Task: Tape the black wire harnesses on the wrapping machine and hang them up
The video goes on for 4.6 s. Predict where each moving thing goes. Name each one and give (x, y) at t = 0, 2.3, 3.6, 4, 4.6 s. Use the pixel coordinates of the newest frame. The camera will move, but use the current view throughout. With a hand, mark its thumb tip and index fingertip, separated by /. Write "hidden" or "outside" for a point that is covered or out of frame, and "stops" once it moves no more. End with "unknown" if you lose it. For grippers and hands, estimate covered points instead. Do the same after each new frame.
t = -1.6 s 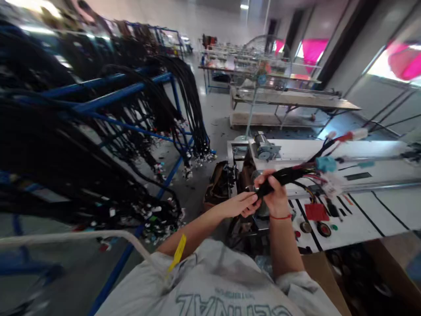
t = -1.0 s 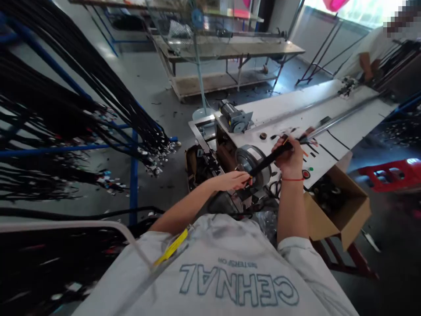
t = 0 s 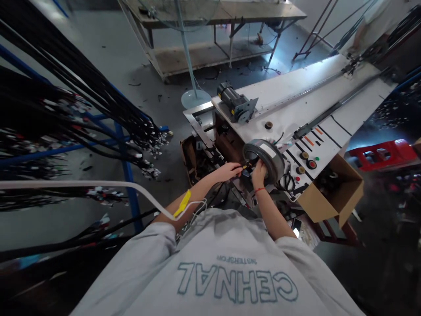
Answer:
black wire harness with colored connectors: (245, 168) hidden (241, 168) (231, 175) hidden
sliding clamp carriage with long dark plate: (308, 127) (319, 125) (298, 139) stops
right hand: (255, 162)/(253, 160) (295, 120)/(298, 123) (313, 162)/(311, 161) (313, 164)/(312, 161) (280, 181)/(278, 173)

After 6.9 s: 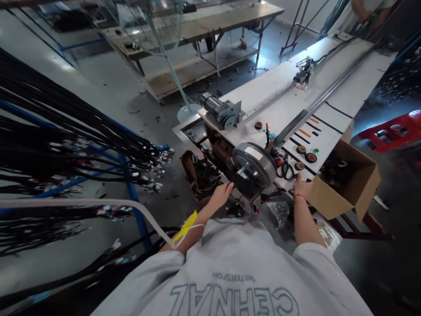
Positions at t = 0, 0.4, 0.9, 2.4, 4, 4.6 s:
black wire harness with colored connectors: (234, 184) (233, 181) (234, 182) (247, 193) (225, 193) (219, 194)
left hand: (234, 184)/(231, 193) (234, 178)/(234, 188) (234, 179)/(232, 180) (248, 186)/(249, 190) (228, 198)/(224, 199) (214, 202)/(211, 203)

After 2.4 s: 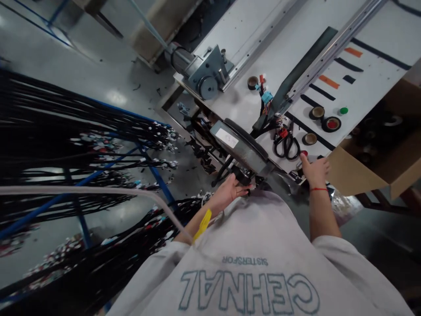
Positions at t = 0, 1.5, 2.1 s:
black wire harness with colored connectors: (236, 180) (219, 175) (215, 175)
left hand: (234, 174)/(241, 175) (222, 181)/(220, 181) (210, 185)/(209, 184)

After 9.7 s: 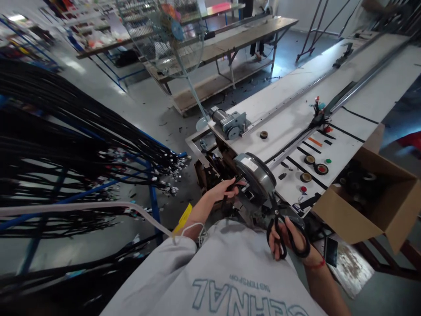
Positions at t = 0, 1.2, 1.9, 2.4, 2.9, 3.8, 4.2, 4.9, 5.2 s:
black wire harness with colored connectors: (236, 183) (232, 177) (230, 194) (229, 190) (241, 186) (239, 186) (235, 191) (235, 186) (234, 191)
black scissors: (283, 228) (288, 183) stops
left hand: (236, 179)/(240, 188) (233, 178)/(231, 172) (222, 196)/(220, 207) (227, 199)/(225, 199) (236, 191)/(233, 198) (234, 191)/(233, 196) (233, 197)/(232, 199) (230, 201)/(226, 202) (233, 199)/(229, 202)
right hand: (285, 218)/(277, 240) (308, 173)/(311, 172) (318, 166)/(326, 163) (318, 165)/(328, 162) (316, 162)/(322, 159) (238, 185)/(236, 183) (239, 192)/(238, 190) (302, 187)/(319, 190) (302, 186)/(321, 192)

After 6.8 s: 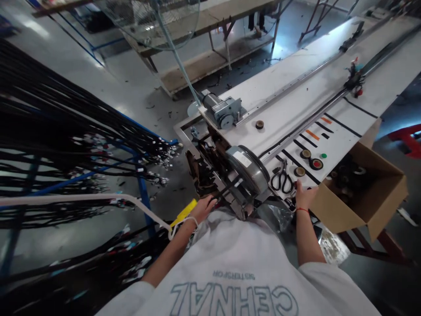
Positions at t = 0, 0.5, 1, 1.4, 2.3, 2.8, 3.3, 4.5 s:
black wire harness with colored connectors: (227, 189) (226, 185) (224, 188) (222, 166) (215, 195) (221, 188) stops
left hand: (216, 199)/(214, 203) (230, 189)/(227, 192) (228, 194)/(225, 197) (223, 171)/(215, 159) (205, 207)/(205, 207) (219, 191)/(219, 191) (218, 195)/(217, 197) (216, 190)/(223, 199)

